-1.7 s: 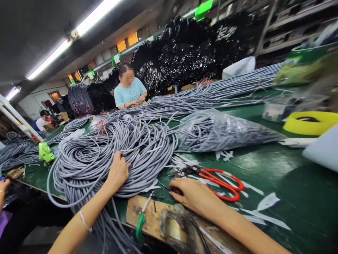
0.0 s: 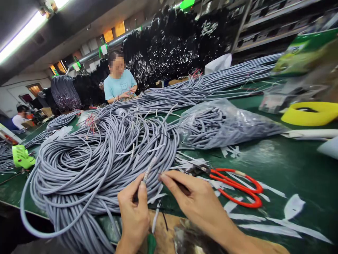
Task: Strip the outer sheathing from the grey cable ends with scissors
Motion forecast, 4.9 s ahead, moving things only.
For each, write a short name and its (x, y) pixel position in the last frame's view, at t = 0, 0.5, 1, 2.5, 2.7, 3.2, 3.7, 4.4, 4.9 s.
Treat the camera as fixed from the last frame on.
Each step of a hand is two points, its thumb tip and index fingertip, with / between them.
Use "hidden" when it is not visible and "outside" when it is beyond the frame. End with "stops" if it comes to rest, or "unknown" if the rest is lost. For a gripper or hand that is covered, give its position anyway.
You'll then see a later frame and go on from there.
grey cable with stripped end: (145, 179) (148, 182) (152, 185) (151, 181) (149, 181) (152, 182) (154, 184) (147, 183) (150, 181)
thin black pick tool: (181, 186) (176, 192) (176, 198) (179, 195) (182, 195) (184, 196) (182, 194) (179, 196) (178, 194)
left hand: (142, 184)/(147, 174) (147, 187)/(152, 176) (150, 188)/(156, 184) (149, 182)/(153, 179) (149, 182)/(153, 180) (151, 183)/(154, 182) (152, 185)/(157, 183) (147, 184)/(152, 183) (148, 183)/(154, 184)
right hand: (160, 175)/(155, 180) (159, 180)/(156, 194) (161, 184)/(156, 192) (163, 183)/(159, 190) (168, 182)/(164, 186) (169, 182)/(165, 189) (164, 180)/(163, 193) (164, 184)/(158, 189) (160, 181)/(158, 194)

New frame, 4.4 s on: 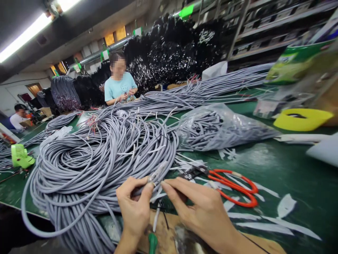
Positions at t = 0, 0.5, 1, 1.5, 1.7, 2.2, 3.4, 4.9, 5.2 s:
grey cable with stripped end: (150, 181) (153, 180) (151, 178) (155, 181) (153, 180) (146, 184) (151, 179) (149, 180) (142, 176)
thin black pick tool: (181, 194) (181, 192) (186, 204) (181, 190) (181, 190) hidden hidden (174, 192) (179, 196)
left hand: (150, 182)/(155, 182) (151, 181)/(156, 183) (149, 179)/(153, 177) (151, 183)/(156, 180) (149, 181)/(156, 181) (148, 178)/(155, 178) (150, 179)/(155, 177) (147, 175)/(144, 193) (143, 171)/(142, 189)
right hand: (167, 182)/(161, 188) (163, 179)/(160, 192) (169, 193)/(164, 202) (162, 180)/(160, 191) (161, 181)/(160, 197) (164, 206)/(158, 216) (167, 200)/(161, 210) (158, 179)/(155, 188) (158, 186)/(156, 197)

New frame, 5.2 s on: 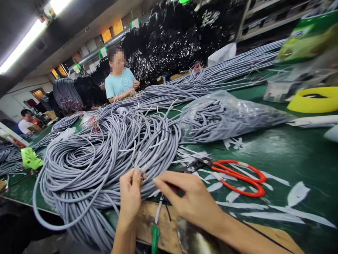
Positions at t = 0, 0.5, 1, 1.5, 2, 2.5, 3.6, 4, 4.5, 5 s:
grey cable with stripped end: (140, 172) (143, 174) (139, 170) (142, 176) (141, 173) (147, 176) (150, 176) (153, 174) (147, 174) (149, 176)
thin black pick tool: (175, 189) (171, 183) (172, 182) (173, 182) (170, 181) (167, 180) (182, 184) (182, 184) (186, 168) (170, 173)
left hand: (140, 167)/(141, 184) (140, 169)/(136, 187) (139, 166)/(141, 182) (141, 171)/(141, 188) (141, 169)/(142, 185) (150, 174)/(146, 167) (147, 179)/(152, 181) (148, 179)/(154, 181) (143, 176)/(147, 178) (145, 176)/(151, 182)
right hand: (154, 180)/(154, 191) (150, 174)/(151, 186) (150, 206)/(152, 217) (155, 171)/(154, 183) (153, 200)/(153, 214) (151, 175)/(147, 177) (164, 174)/(158, 180) (164, 171)/(160, 181) (165, 164)/(171, 162) (147, 175)/(152, 177)

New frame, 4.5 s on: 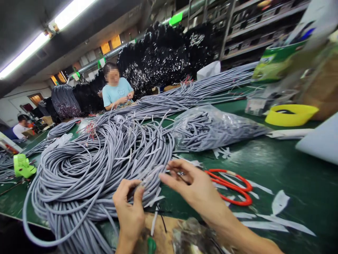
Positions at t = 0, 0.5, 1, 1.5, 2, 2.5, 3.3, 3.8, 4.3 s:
grey cable with stripped end: (144, 182) (146, 184) (130, 178) (152, 188) (155, 189) (154, 190) (140, 187) (134, 182) (135, 184)
thin black pick tool: (181, 177) (166, 182) hidden hidden hidden (175, 197) (169, 215) (164, 228) (180, 198)
left hand: (140, 184)/(144, 186) (142, 185)/(148, 190) (130, 179)/(137, 182) (146, 191)/(152, 188) (147, 191)/(155, 189) (147, 194)/(153, 193) (140, 187)/(133, 188) (136, 180)/(139, 195) (133, 180)/(139, 192)
right hand: (161, 173)/(167, 170) (144, 183)/(149, 185) (181, 176)/(179, 173) (175, 196)/(161, 193) (169, 185)/(162, 191) (156, 186)/(155, 198) (139, 188)/(142, 188) (146, 200)/(139, 206) (153, 187)/(148, 186)

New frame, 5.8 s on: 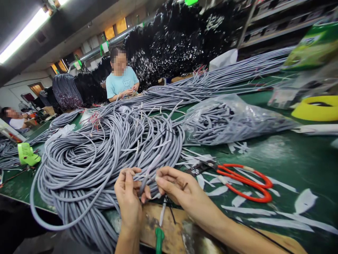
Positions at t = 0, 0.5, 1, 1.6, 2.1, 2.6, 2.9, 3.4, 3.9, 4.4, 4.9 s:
grey cable with stripped end: (145, 181) (150, 180) (150, 181) (150, 180) (164, 186) (156, 180) (168, 181) (157, 180) (163, 185) (167, 190) (162, 191)
thin black pick tool: (184, 188) (175, 176) (179, 202) hidden hidden (199, 181) (204, 188) (201, 185) (199, 182) (217, 171) (201, 178)
left hand: (132, 169)/(137, 175) (148, 183)/(135, 160) (155, 183)/(147, 165) (144, 176)/(156, 185) (161, 185)/(169, 191) (162, 179)/(158, 170) (166, 178)/(172, 192) (154, 175)/(158, 188) (163, 181)/(165, 183) (166, 184)/(171, 198) (160, 185)/(166, 195)
right hand: (153, 176)/(156, 181) (154, 168)/(159, 176) (157, 183)/(152, 179) (175, 160)/(173, 163) (167, 170)/(187, 189) (176, 166)/(201, 184) (178, 174)/(201, 196) (173, 169)/(168, 172) (174, 171)/(190, 187) (177, 165)/(175, 182) (166, 186)/(179, 199)

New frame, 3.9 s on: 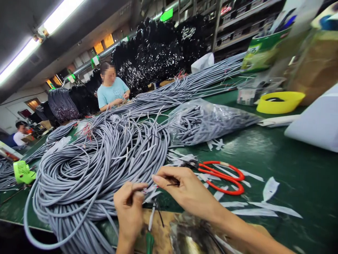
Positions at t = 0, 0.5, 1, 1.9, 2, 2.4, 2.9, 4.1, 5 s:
grey cable with stripped end: (145, 190) (147, 194) (143, 195) (152, 191) (151, 191) (138, 187) (145, 187) (136, 184) (129, 180)
thin black pick tool: (173, 184) (182, 172) (174, 180) (192, 216) (190, 216) (183, 218) (175, 219) (165, 207) (165, 207)
small black snips: (187, 167) (187, 167) (187, 167) (187, 167) (187, 167) (187, 167) (187, 167) hidden (180, 160)
left hand: (144, 186)/(149, 188) (146, 189)/(154, 202) (140, 191)/(148, 199) (150, 190)/(156, 193) (149, 190)/(157, 195) (132, 180)/(142, 186) (141, 189)/(147, 188) (140, 188)/(140, 178) (130, 180)/(139, 187)
right hand: (152, 176)/(167, 189) (150, 170)/(154, 186) (144, 190)/(159, 202) (162, 182)/(157, 191) (162, 172)/(162, 182) (150, 177)/(143, 174) (150, 193)/(158, 213) (183, 169)/(171, 171) (179, 158)/(177, 161)

